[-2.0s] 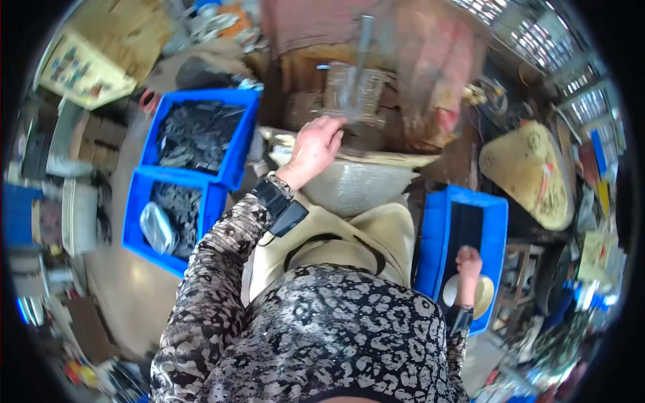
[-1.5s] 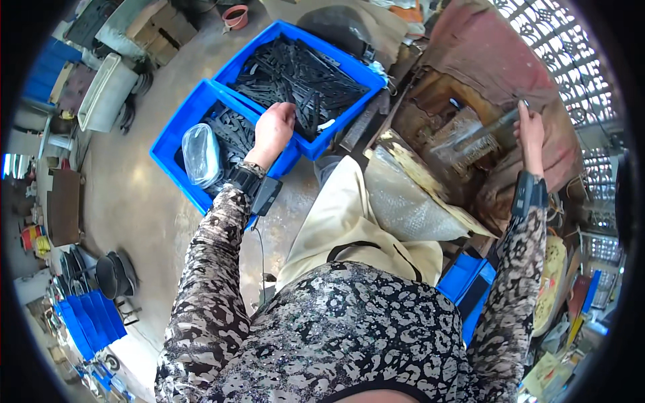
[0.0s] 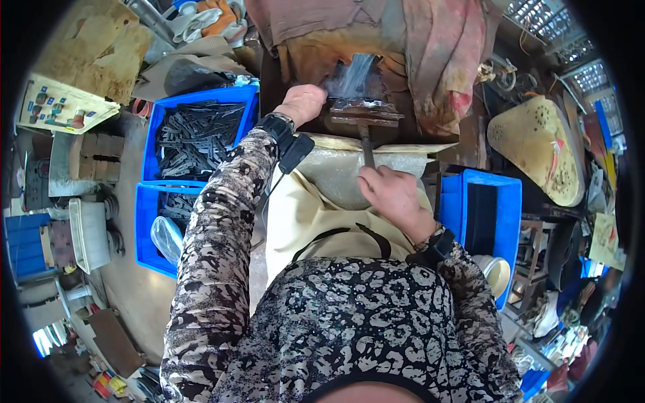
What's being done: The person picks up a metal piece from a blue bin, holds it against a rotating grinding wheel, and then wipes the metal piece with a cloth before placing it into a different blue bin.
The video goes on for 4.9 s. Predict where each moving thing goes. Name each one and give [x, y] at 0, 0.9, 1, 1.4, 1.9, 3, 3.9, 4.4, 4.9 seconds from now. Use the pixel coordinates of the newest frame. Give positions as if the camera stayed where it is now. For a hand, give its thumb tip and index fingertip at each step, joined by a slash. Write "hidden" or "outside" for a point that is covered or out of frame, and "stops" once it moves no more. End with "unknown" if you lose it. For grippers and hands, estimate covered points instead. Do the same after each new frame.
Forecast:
rusty hinged clamp with lever handle: [364, 119] [354, 130] [354, 130] [354, 130] [354, 130] [354, 130] [354, 130] [361, 76] [346, 79]
flat dark metal strip: [341, 100] [380, 100] [382, 103] [418, 100] hidden [408, 106] [403, 106] stops
flat dark metal strip: hidden hidden hidden hidden hidden [332, 105] [352, 108] hidden hidden
left hand: [317, 101]/[321, 99] [352, 125]/[344, 129] [344, 130]/[334, 133] [177, 182]/[179, 181] [221, 164]/[220, 166] [311, 108]/[323, 101] [317, 145]/[338, 135] [358, 115]/[362, 94] [352, 21]/[351, 7]
right hand: [364, 179]/[368, 177] [358, 97]/[354, 99] [368, 99]/[360, 101] [411, 111]/[413, 109] [411, 114]/[413, 111] [405, 114]/[410, 119] [402, 115]/[407, 122] stops

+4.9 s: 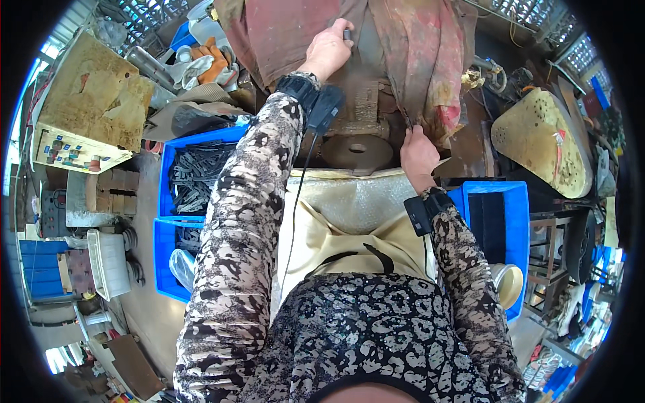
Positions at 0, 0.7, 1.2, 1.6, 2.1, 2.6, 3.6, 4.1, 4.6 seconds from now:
flat dark metal strip: [409, 121] [414, 122] [426, 115] [428, 112] [429, 113] [425, 114] [414, 117] [409, 119] hidden
flat dark metal strip: hidden hidden hidden hidden hidden hidden [269, 146] [318, 110] [323, 115]
left hand: [351, 42]/[349, 28] [212, 189]/[212, 182] [224, 243]/[225, 239] [232, 248]/[231, 246] [228, 239]/[227, 238] [234, 255]/[233, 254] [274, 167]/[270, 150] [310, 132]/[314, 117] [313, 139]/[323, 124]
right hand: [408, 130]/[413, 135] [409, 130]/[416, 130] [420, 122]/[428, 120] [425, 122]/[432, 118] [426, 120]/[433, 117] [422, 129]/[425, 128] [408, 128]/[405, 129] [406, 129]/[409, 132] [382, 58]/[386, 60]

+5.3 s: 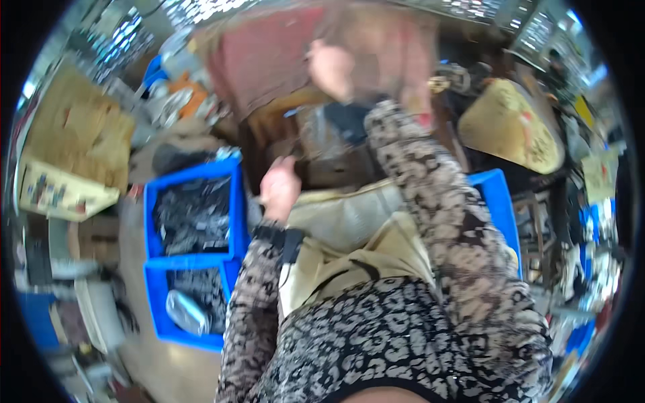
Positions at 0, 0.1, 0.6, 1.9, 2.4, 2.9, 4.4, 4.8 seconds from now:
rusty hinged clamp with lever handle: [324, 129] [324, 126] [325, 126] [330, 124] [338, 157] stops
flat dark metal strip: hidden hidden [310, 43] hidden [350, 215] [351, 198] [380, 133] [378, 131]
flat dark metal strip: hidden hidden hidden hidden [331, 145] [314, 142] hidden hidden
flat dark metal strip: [290, 151] [290, 156] [293, 160] [288, 149] [304, 150] hidden [318, 147] [318, 147]
left hand: [288, 173]/[294, 163] [289, 174]/[294, 164] [290, 173]/[295, 163] [287, 167]/[290, 158] [292, 155]/[295, 150] [296, 155]/[293, 158] [301, 153]/[314, 147] [294, 155]/[307, 144]
right hand: [313, 56]/[316, 55] [315, 54]/[319, 51] [312, 52]/[318, 50] [322, 64]/[323, 62] [358, 222]/[353, 211] [360, 211]/[358, 203] [380, 138]/[384, 137] [378, 138]/[383, 136]

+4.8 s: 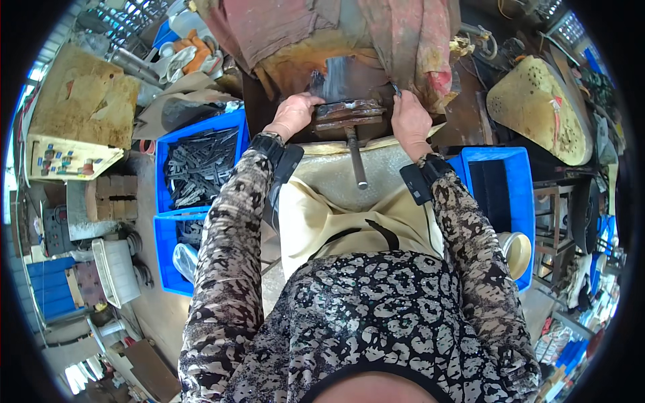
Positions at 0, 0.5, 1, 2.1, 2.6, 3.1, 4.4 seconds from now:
rusty hinged clamp with lever handle: [349, 117] [345, 116] [316, 98] [387, 148] stops
flat dark metal strip: [396, 91] [365, 185] [349, 39] [457, 120] [476, 145] [492, 178] hidden
white cloth: [177, 63] [177, 63] [177, 63] [177, 63] [177, 63] [182, 69] [345, 184]
left hand: [306, 110]/[320, 100] [244, 123]/[262, 107] [263, 204]/[266, 196] [216, 149]/[216, 139] [214, 138]/[214, 126] [176, 80]/[169, 70] [242, 216]/[249, 212]
right hand: [396, 98]/[401, 96] [367, 190]/[361, 168] [345, 54]/[349, 40] [457, 126]/[453, 118] [475, 158]/[474, 162] [508, 172]/[507, 169] [361, 137]/[338, 129]

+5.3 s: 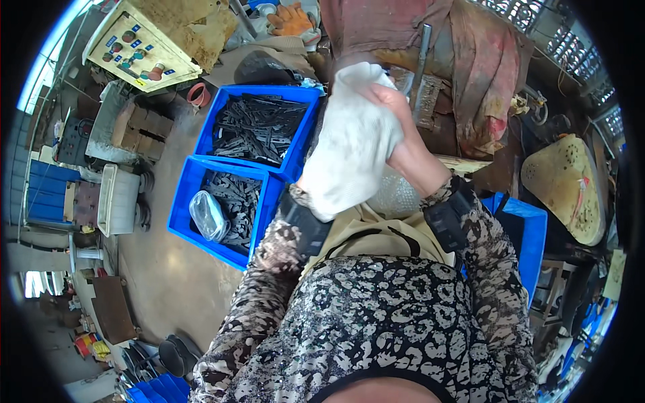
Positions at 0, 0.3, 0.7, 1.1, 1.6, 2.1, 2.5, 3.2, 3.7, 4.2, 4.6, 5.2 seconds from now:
white cloth: [350, 139] [348, 114] [328, 121] [335, 120] [314, 147] [367, 116] [284, 154] [307, 114] [351, 112] [292, 114] [272, 117] outside
left hand: [366, 130]/[363, 108] [375, 104]/[372, 91] [362, 122]/[358, 110] [349, 133]/[346, 114] [353, 134]/[345, 122] [354, 142]/[358, 153] [358, 170]/[358, 157] [316, 112]/[336, 109] [364, 121]/[361, 122] [262, 99]/[285, 93] [250, 109]/[269, 98] [246, 186]/[252, 184]
right hand: [352, 87]/[344, 101] [348, 92]/[340, 98] [367, 119]/[364, 114] [368, 147]/[361, 135] [341, 121]/[329, 102] [380, 94]/[366, 95] [315, 156]/[312, 152] [329, 143]/[331, 135] [342, 143]/[335, 124] [356, 119]/[348, 107] [345, 133]/[342, 112] outside

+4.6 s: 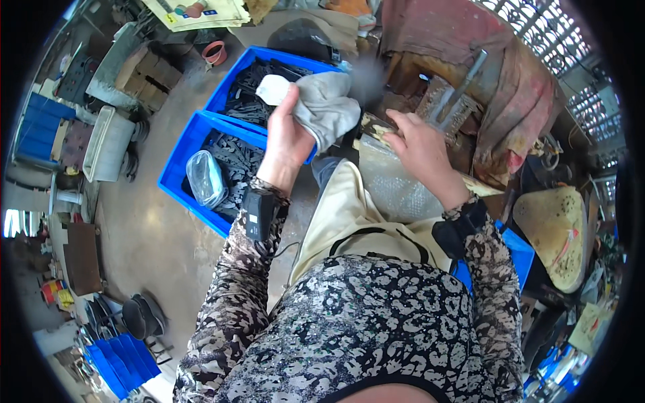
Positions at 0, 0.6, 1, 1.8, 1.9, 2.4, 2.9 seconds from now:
white cloth: [317, 104] outside outside outside outside outside hidden
clear plastic container: [207, 178] [207, 178] [205, 175] [228, 161] [230, 160] [245, 150] [239, 143]
left hand: [293, 86]/[316, 81] [258, 167]/[265, 165] [214, 190]/[207, 185] [220, 154]/[215, 152] [218, 151]/[213, 153] [239, 160]/[237, 161] [226, 146]/[228, 148]
right hand: [387, 142]/[390, 118] outside outside [313, 116]/[312, 116] [323, 119]/[321, 118] [336, 132]/[333, 129] [329, 136]/[329, 133]

